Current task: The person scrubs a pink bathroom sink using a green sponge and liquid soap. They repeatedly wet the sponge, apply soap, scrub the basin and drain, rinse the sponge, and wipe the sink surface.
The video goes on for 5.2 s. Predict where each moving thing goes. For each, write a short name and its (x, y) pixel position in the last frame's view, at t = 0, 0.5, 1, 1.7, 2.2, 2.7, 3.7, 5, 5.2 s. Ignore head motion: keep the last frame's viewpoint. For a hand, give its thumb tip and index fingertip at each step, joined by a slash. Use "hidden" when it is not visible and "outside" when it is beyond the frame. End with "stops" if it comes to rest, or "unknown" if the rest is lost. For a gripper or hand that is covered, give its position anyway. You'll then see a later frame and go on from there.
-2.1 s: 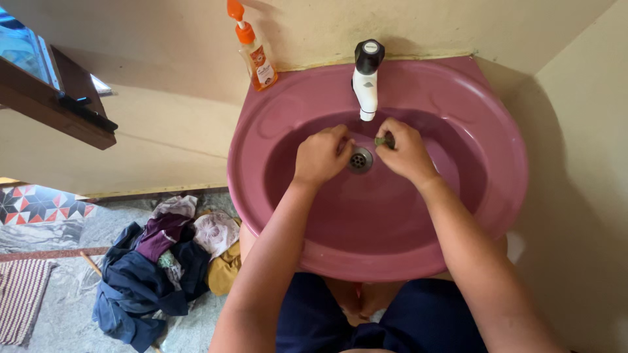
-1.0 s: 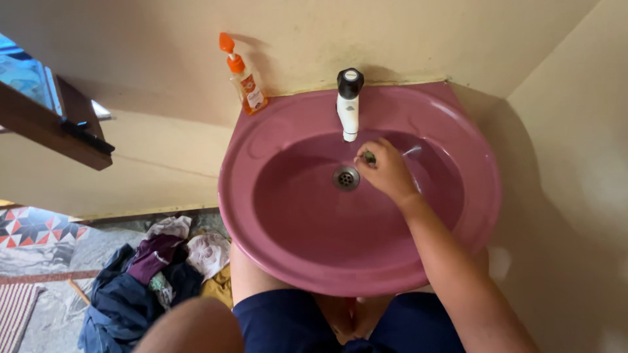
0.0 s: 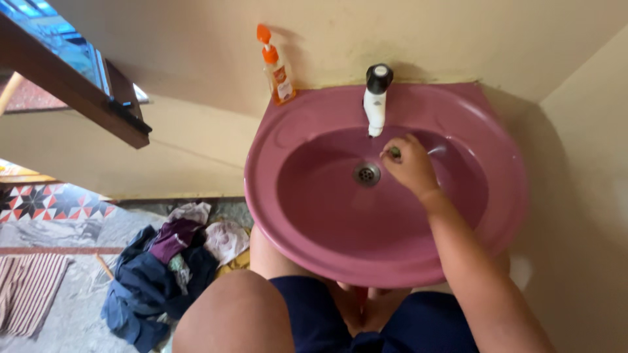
green scrub sponge: (394, 153) (394, 159) (383, 154) (382, 158) (359, 162) (387, 189) (356, 172) (347, 178) (358, 163)
black tap knob: (380, 76) (380, 76) (385, 81) (383, 78) (391, 86) stops
left hand: (296, 234)/(289, 213) (329, 176)/(322, 148) (383, 102)/(389, 67) (391, 88)/(373, 76) (390, 92)/(384, 93) (388, 90)/(382, 95) (384, 92)/(380, 72) stops
right hand: (383, 157)/(386, 153) (392, 162)/(386, 148) (380, 164)/(387, 131) (375, 167)/(376, 153) (365, 147)/(361, 144) (381, 185)/(376, 189) (354, 168)/(346, 168) (349, 176)/(340, 161) (357, 160)/(350, 156)

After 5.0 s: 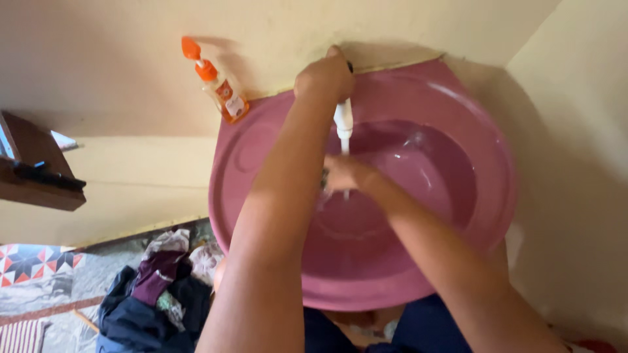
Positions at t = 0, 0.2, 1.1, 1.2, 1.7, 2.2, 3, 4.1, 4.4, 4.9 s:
green scrub sponge: (325, 178) (333, 162) (328, 157) (327, 156) (381, 132) (338, 157) (367, 152) (327, 166) (346, 168) (381, 148)
orange liquid soap pump bottle: (220, 89) (220, 89) (220, 89) (220, 89) (220, 89) (220, 89) (220, 89) (220, 89) (220, 89) (264, 119)
left hand: (339, 80)/(328, 58) (341, 76)/(329, 56) (344, 76)/(329, 59) (344, 75)/(329, 58) (346, 78)/(328, 60) (345, 77)/(329, 59) (342, 80)/(330, 60) (337, 92)/(351, 72) (230, 53)/(182, 45) (257, 114)/(235, 84)
right hand: (326, 177)/(314, 161) (331, 160)/(322, 155) (342, 141)/(308, 144) (337, 140)/(320, 139) (395, 133)/(387, 124) (340, 143)/(330, 151) (368, 149)/(366, 153) (337, 163)/(328, 126) (356, 167)/(349, 160) (385, 146)/(378, 143)

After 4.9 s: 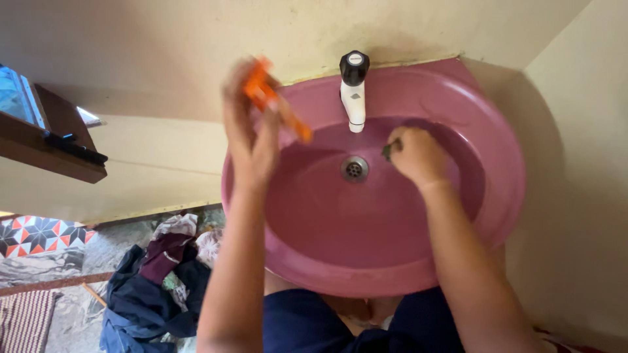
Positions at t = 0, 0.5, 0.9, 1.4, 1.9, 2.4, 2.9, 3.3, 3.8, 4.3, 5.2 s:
green scrub sponge: (391, 149) (404, 144) (405, 145) (406, 145) (407, 145) (407, 145) (405, 145) (407, 145) (406, 145) (409, 145) (465, 114)
orange liquid soap pump bottle: (278, 108) (296, 187) (297, 182) (321, 187) (323, 184) (324, 186) (307, 188) (251, 186) (231, 155) (272, 158) (326, 128)
left hand: (271, 103)/(252, 71) (361, 172)/(358, 147) (363, 182)/(362, 163) (393, 203)/(399, 179) (389, 206)/(415, 174) (390, 208)/(422, 174) (375, 209)/(402, 175) (335, 180)/(338, 150) (299, 138)/(313, 112) (353, 147)/(354, 118) (350, 90)/(330, 68)
right hand: (396, 146)/(390, 144) (412, 135)/(406, 131) (413, 137)/(405, 134) (417, 136)/(409, 133) (418, 136)/(410, 134) (418, 135)/(409, 134) (416, 136)/(408, 134) (417, 134)/(408, 132) (416, 135)/(409, 134) (420, 133)/(412, 131) (478, 114)/(472, 104)

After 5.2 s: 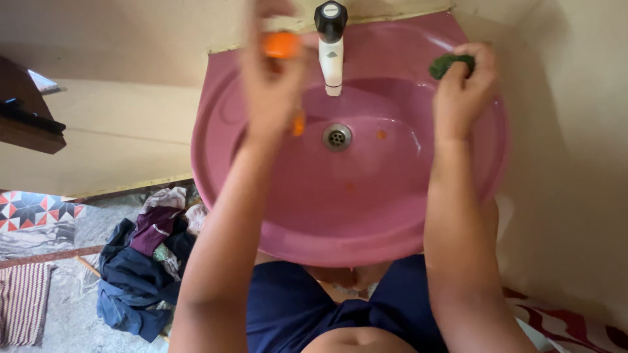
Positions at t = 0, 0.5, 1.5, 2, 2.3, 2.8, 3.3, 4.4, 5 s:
green scrub sponge: (450, 66) (405, 76) (403, 81) (392, 97) (388, 120) (351, 210) (337, 201) (295, 152) (397, 198)
orange liquid soap pump bottle: (286, 81) (204, 52) (198, 32) (204, 32) (217, 39) (233, 47) (233, 50) (234, 47) (234, 41)
left hand: (308, 34)/(285, 9) (171, 10)/outside (217, 36)/(178, 26) (226, 56)/(202, 42) (232, 59)/(210, 39) (245, 51)/(225, 49) (239, 51)/(224, 55) (242, 49)/(224, 52) (240, 53)/(221, 36)
right hand: (465, 65)/(459, 53) (417, 71)/(410, 65) (416, 68)/(413, 62) (393, 104)/(391, 89) (391, 126)/(390, 119) (361, 209)/(349, 212) (347, 201)/(347, 204) (297, 155)/(291, 147) (411, 200)/(411, 205)

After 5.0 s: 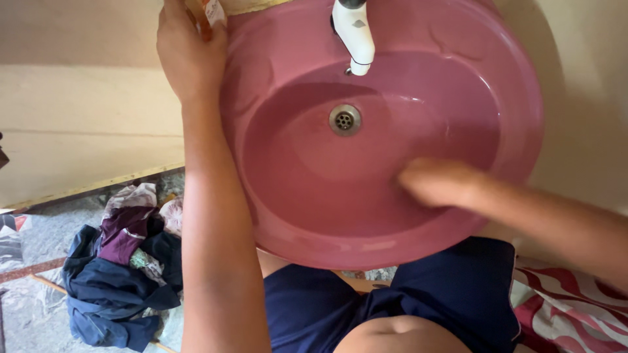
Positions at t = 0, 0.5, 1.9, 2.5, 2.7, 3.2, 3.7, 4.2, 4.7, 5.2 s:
green scrub sponge: (399, 182) (354, 127) hidden hidden (338, 216) (411, 183) (415, 116) (346, 151) (322, 124) (334, 101)
orange liquid soap pump bottle: (206, 12) outside outside (199, 23) (197, 26) (193, 61) (171, 44) stops
left hand: (213, 28)/(187, 5) (216, 25)/outside (217, 28)/(184, 3) (214, 29)/(185, 10) (212, 32)/(185, 12) (213, 38)/(168, 18) (217, 83)/(159, 74) (295, 108)/(287, 99) (256, 87)/(252, 87) (258, 92)/(249, 97)
right hand: (416, 184)/(413, 188) (362, 130)/(355, 128) (458, 156)/(456, 156) (444, 188)/(448, 190) (356, 218)/(348, 213) (428, 186)/(424, 186) (406, 147)/(407, 134) (369, 169)/(342, 155) (332, 161)/(312, 134) (327, 123)/(332, 102)

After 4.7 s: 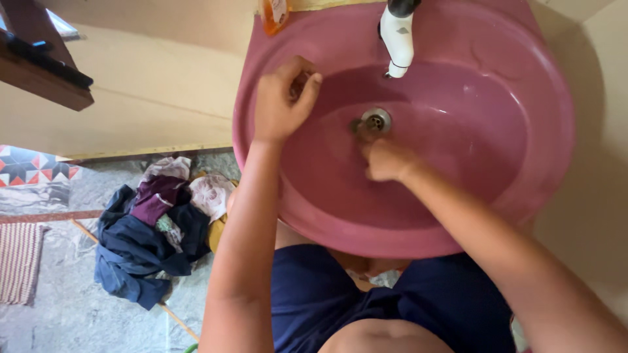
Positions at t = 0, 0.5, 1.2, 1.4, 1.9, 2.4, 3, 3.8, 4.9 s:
green scrub sponge: (361, 128) (377, 110) (372, 48) (351, 65) (316, 127) (426, 146) (399, 152) (383, 207) (411, 269)
left hand: (317, 76)/(313, 76) (317, 83)/(307, 86) (297, 63)/(289, 72) (301, 63)/(292, 72) (304, 65)/(295, 74) (317, 73)/(307, 79) (319, 71)/(307, 77) (327, 74)/(312, 83) (330, 85)/(320, 88)
right hand: (364, 164)/(350, 136) (366, 129)/(374, 111) (364, 103)/(366, 55) (352, 115)/(349, 71) (329, 146)/(312, 129) (431, 147)/(431, 147) (405, 160)/(402, 159) (392, 213)/(385, 207) (423, 275)/(414, 257)

